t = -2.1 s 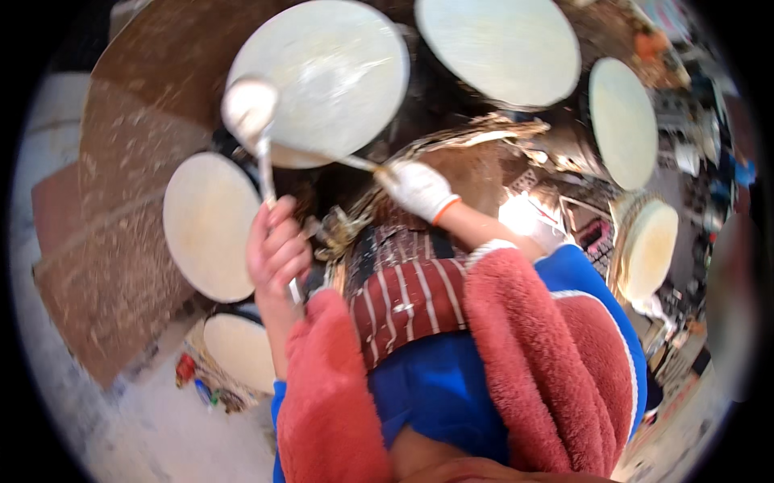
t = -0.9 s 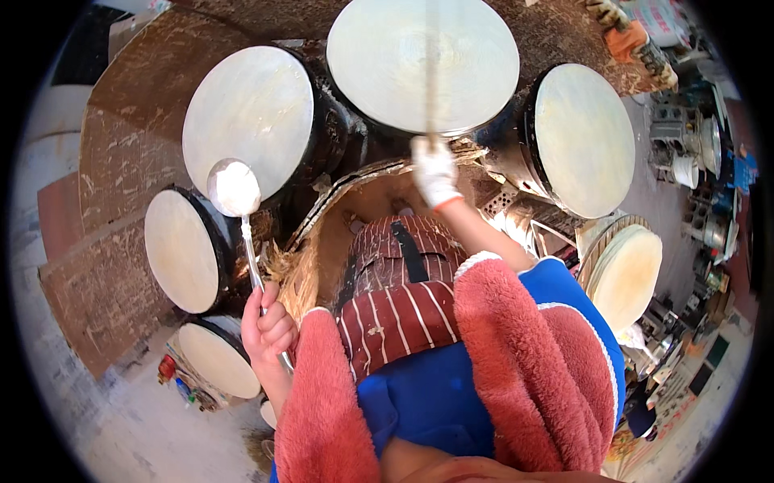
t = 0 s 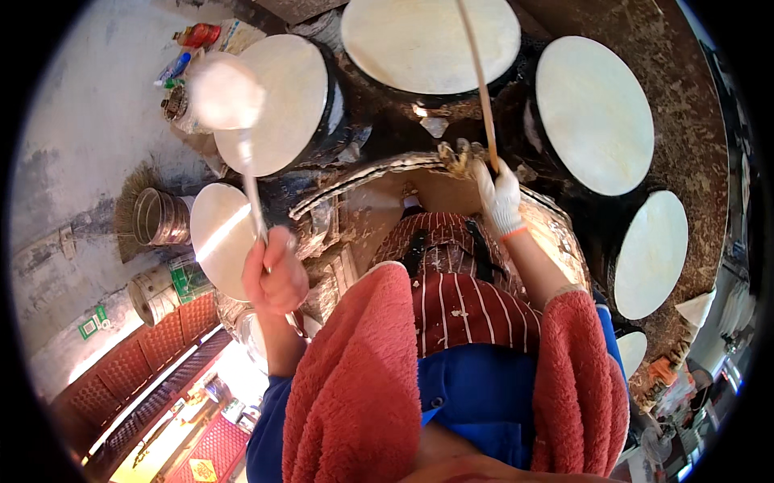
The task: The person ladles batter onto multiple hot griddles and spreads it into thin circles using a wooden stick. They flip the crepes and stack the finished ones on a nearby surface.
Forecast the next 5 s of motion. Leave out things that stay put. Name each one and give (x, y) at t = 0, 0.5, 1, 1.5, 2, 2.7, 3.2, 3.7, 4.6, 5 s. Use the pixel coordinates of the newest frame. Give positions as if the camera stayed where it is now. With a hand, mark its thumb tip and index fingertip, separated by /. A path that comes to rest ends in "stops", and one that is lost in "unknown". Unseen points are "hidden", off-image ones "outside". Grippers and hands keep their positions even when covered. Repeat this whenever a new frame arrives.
metal ladle: (247, 163) (271, 156) (223, 122) (521, 248) (580, 341) (580, 356) (610, 360) (575, 353) (618, 357) (555, 313)
wooden spreading stick: (478, 78) (306, 46) (689, 79) hidden hidden (455, 477) (456, 476) (454, 470) (500, 459) (578, 420)
large thin crepe: (429, 40) (429, 40) (568, 46) (626, 333) (509, 440) (502, 435) (500, 436) (506, 445) (524, 445) (524, 445)
left hand: (262, 232)/(268, 255) (266, 203)/(263, 220) (234, 225)/(237, 246) (465, 268)/(454, 284) (547, 348)/(535, 359) (552, 364)/(541, 374) (567, 372)/(549, 379) (554, 356)/(544, 367) (549, 382)/(528, 389) (514, 331)/(505, 346)
right hand: (475, 163)/(479, 164) (375, 67)/(386, 64) (640, 63)/(632, 71) (640, 406)/(643, 401) (467, 452)/(467, 446) (459, 448)/(460, 450) (454, 451)/(450, 448) (460, 444)/(458, 443) (494, 440)/(491, 434) (564, 405)/(556, 401)

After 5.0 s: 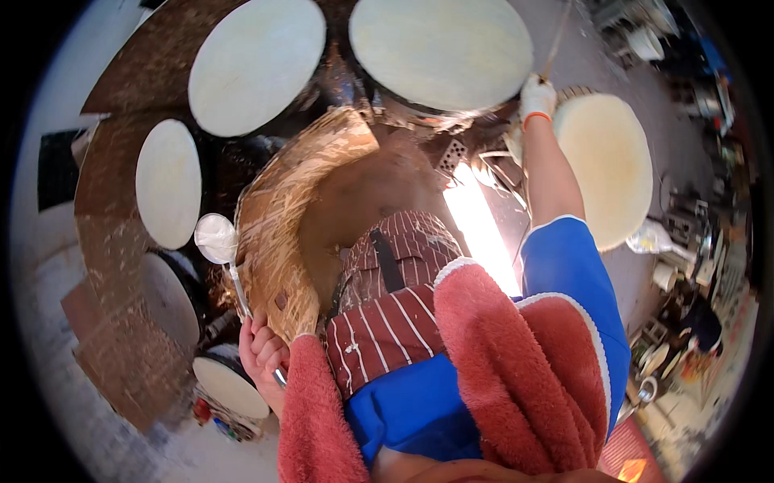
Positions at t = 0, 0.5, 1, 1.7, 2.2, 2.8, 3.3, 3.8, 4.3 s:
metal ladle: (231, 268) (239, 335) (385, 423) (433, 413) outside (413, 481) (251, 418) (146, 313) (130, 361)
wooden spreading stick: (558, 39) (434, 38) (280, 359) (417, 408) outside (324, 425) (216, 294) (152, 281) (150, 278)
left hand: (245, 320)/(251, 334) (267, 366)/(273, 376) (399, 410)/(407, 407) (434, 412)/(441, 413) outside (429, 465)/(434, 465) (274, 425)/(283, 433) (152, 304)/(155, 314) (148, 353)/(154, 357)
right hand: (532, 73)/(533, 84) (422, 95)/(435, 97) (312, 327)/(313, 321) (402, 400)/(399, 396) (393, 468)/(391, 467) (319, 408)/(314, 418) (266, 298)/(261, 288) (187, 297)/(185, 285) (174, 297)/(178, 287)

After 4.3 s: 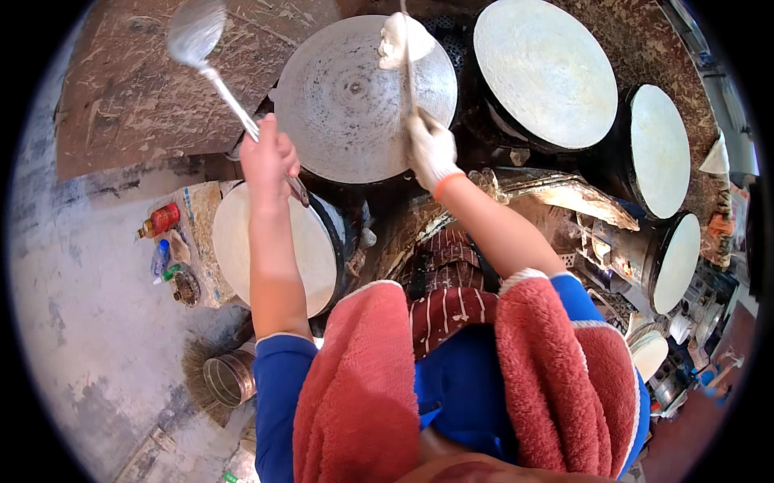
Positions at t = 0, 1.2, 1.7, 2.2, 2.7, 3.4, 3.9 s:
metal ladle: (218, 82) (202, 239) (221, 259) (238, 274) (277, 302) (265, 329) (260, 363)
wooden spreading stick: (409, 60) (385, 44) (353, 60) (336, 81) (343, 108) (405, 175) (374, 153)
left hand: (271, 113)/(277, 130) (244, 269)/(256, 288) (268, 283)/(283, 301) (287, 299)/(303, 313) (330, 320)/(348, 333) (309, 344)/(324, 359) (298, 376)/(311, 389)
right hand: (415, 120)/(415, 113) (430, 90)/(428, 84) (422, 77)/(417, 72) (412, 67)/(404, 63) (416, 72)/(409, 70) (470, 217)/(469, 212) (394, 211)/(389, 215)

